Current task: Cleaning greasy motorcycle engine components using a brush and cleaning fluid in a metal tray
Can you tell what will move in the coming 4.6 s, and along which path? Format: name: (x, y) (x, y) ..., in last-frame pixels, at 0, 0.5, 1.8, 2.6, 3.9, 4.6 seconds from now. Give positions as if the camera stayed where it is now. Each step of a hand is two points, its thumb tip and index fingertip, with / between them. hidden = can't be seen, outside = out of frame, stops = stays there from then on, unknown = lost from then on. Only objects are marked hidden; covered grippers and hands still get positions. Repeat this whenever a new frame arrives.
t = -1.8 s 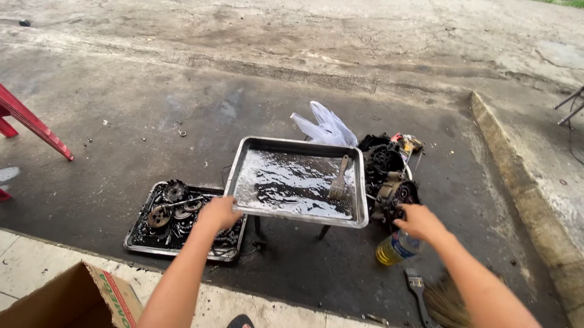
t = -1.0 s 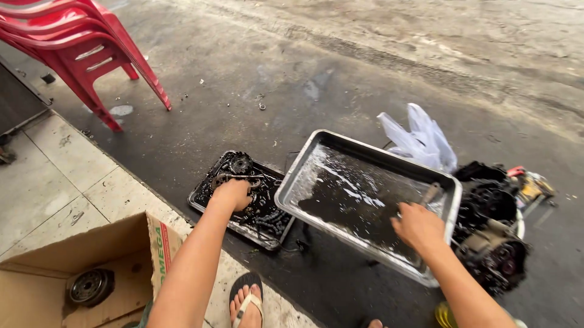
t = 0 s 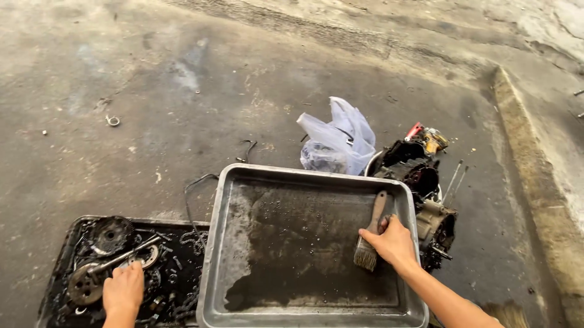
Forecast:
wooden-handled cleaning brush: (372, 231) (361, 231) (338, 222) (331, 223) (327, 195) (317, 214)
small round metal gear: (144, 256) (162, 223) (305, 216) (283, 216) (291, 198) (279, 205)
left hand: (136, 276)/(133, 275) (163, 216)/(168, 205) (300, 201)/(312, 199) (278, 201)/(287, 198) (281, 181)/(296, 182) (275, 187)/(284, 187)
right hand: (363, 232)/(384, 233) (349, 226)/(344, 220) (325, 230)/(326, 219) (328, 228)/(330, 224) (314, 207)/(313, 202) (308, 221)/(312, 218)

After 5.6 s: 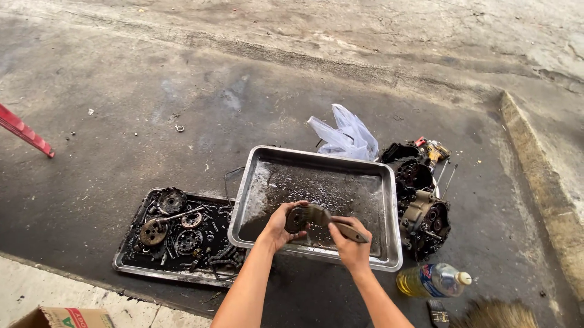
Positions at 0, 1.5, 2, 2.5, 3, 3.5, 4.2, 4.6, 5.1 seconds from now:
wooden-handled cleaning brush: (335, 224) (331, 227) (352, 223) (367, 217) stops
plastic bottle of yellow cleaning fluid: (432, 281) (432, 281) (432, 281) (432, 281) (427, 276) (474, 230) (404, 255) (402, 255) (398, 254)
small round metal gear: (296, 219) (296, 220) (295, 219) (291, 214) (304, 221) (310, 217) (317, 218) (316, 218) (312, 216)
left hand: (292, 205)/(307, 202) (288, 202)/(302, 201) (288, 201)/(302, 205) (300, 205)/(294, 205) (300, 204)/(307, 212) (316, 209)/(314, 208) (310, 199)/(318, 207) (309, 199)/(325, 199) (304, 198)/(323, 201)
right hand: (330, 227)/(333, 219) (321, 228)/(322, 225) (341, 223)/(343, 220) (501, 280)/(512, 273) (417, 274)/(449, 285) (461, 232)/(497, 219) (393, 263)/(388, 231) (384, 262)/(379, 228) (378, 262)/(373, 228)

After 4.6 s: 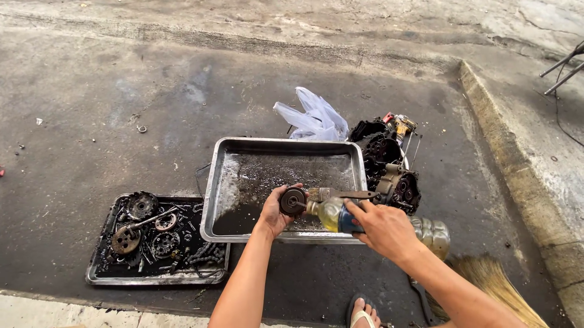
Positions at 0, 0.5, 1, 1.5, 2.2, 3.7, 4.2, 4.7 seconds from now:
small round metal gear: (292, 201) (289, 201) (287, 200) (290, 201) (289, 203) (286, 198) (279, 209) (288, 194)
left hand: (283, 184)/(299, 182) (278, 183)/(297, 184) (279, 184)/(295, 185) (295, 200)/(287, 189) (276, 187)/(288, 187) (289, 200)/(287, 193) (286, 191)/(290, 187) (282, 193)/(286, 187)

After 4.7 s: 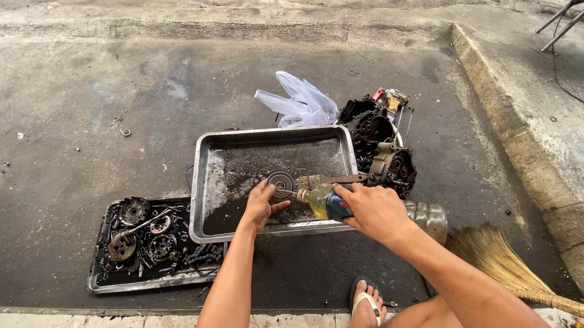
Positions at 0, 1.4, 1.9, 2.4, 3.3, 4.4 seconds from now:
wooden-handled cleaning brush: (332, 180) (332, 180) (332, 180) (332, 180) (317, 177) (325, 182)
plastic bottle of yellow cleaning fluid: (370, 209) (412, 212) (388, 226) (372, 236) stops
small round metal gear: (279, 186) (259, 180) (52, 254) hidden hidden hidden
larger dark round clutch hub: (162, 247) (162, 247) (162, 247) (162, 247) (153, 242) (202, 195)
large metal washing tray: (275, 182) (275, 182) (275, 182) (275, 182) (275, 182) (290, 180)
left hand: (273, 185)/(276, 179) (258, 186)/(255, 180) (61, 261)/(51, 249) (73, 304)/(63, 303) (162, 238)/(135, 244) (201, 182)/(194, 192)
right hand: (351, 221)/(341, 188) (392, 214)/(408, 186) unknown

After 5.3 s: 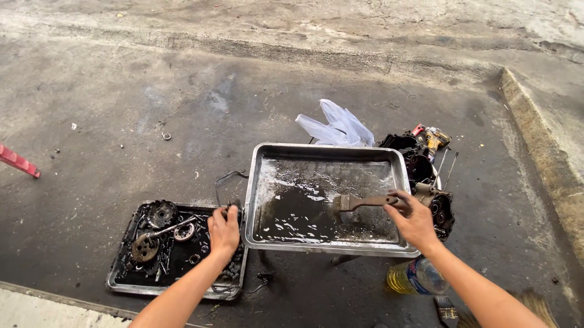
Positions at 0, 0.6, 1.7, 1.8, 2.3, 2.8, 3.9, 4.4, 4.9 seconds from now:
wooden-handled cleaning brush: (367, 201) (307, 221) (306, 236) (328, 227) (320, 231) (313, 223) (324, 210) (312, 217) (294, 231)
larger dark round clutch hub: (232, 215) (257, 215) (286, 207) (284, 210) (282, 205) (292, 215) (287, 212) (286, 212) (271, 208)
left hand: (235, 203)/(226, 208) (248, 195)/(256, 205) (268, 189)/(284, 199) (268, 188)/(283, 198) (268, 184)/(284, 186) (300, 202)/(285, 190) (281, 192)/(294, 193) (279, 190)/(288, 194) (269, 191)/(276, 195)
right hand: (385, 205)/(388, 194) (308, 218)/(312, 215) (310, 238)/(313, 230) (320, 231)/(324, 227) (312, 233)/(314, 230) (307, 225)/(308, 221) (314, 211)/(315, 211) (308, 218)/(309, 217) (296, 235)/(296, 225)

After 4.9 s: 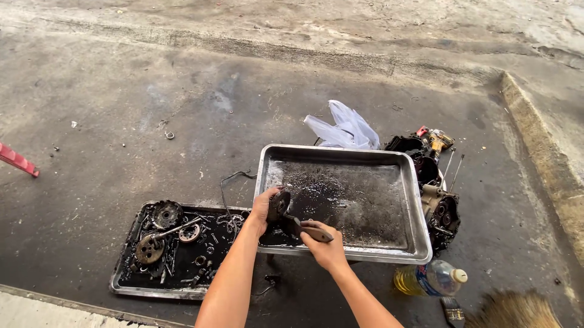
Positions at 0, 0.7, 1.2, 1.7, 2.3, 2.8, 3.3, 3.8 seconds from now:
wooden-handled cleaning brush: (304, 230) (318, 220) (332, 211) (330, 224) (337, 216) (324, 218) (322, 225) (330, 219)
larger dark round clutch hub: (278, 206) (295, 195) (301, 211) (292, 211) (294, 215) (289, 209) (286, 204) (290, 207)
left hand: (277, 189)/(283, 193) (282, 179)/(295, 183) (296, 186)/(300, 195) (290, 188)/(294, 196) (294, 190)/(297, 200) (289, 193)/(290, 200) (281, 188)/(286, 190) (281, 184)/(291, 192)
right hand: (305, 234)/(305, 223) (311, 222)/(311, 215) (321, 211)/(319, 207) (326, 224)/(324, 220) (327, 217)/(326, 215) (318, 225)/(317, 221) (315, 233)/(312, 225) (320, 225)/(319, 223)

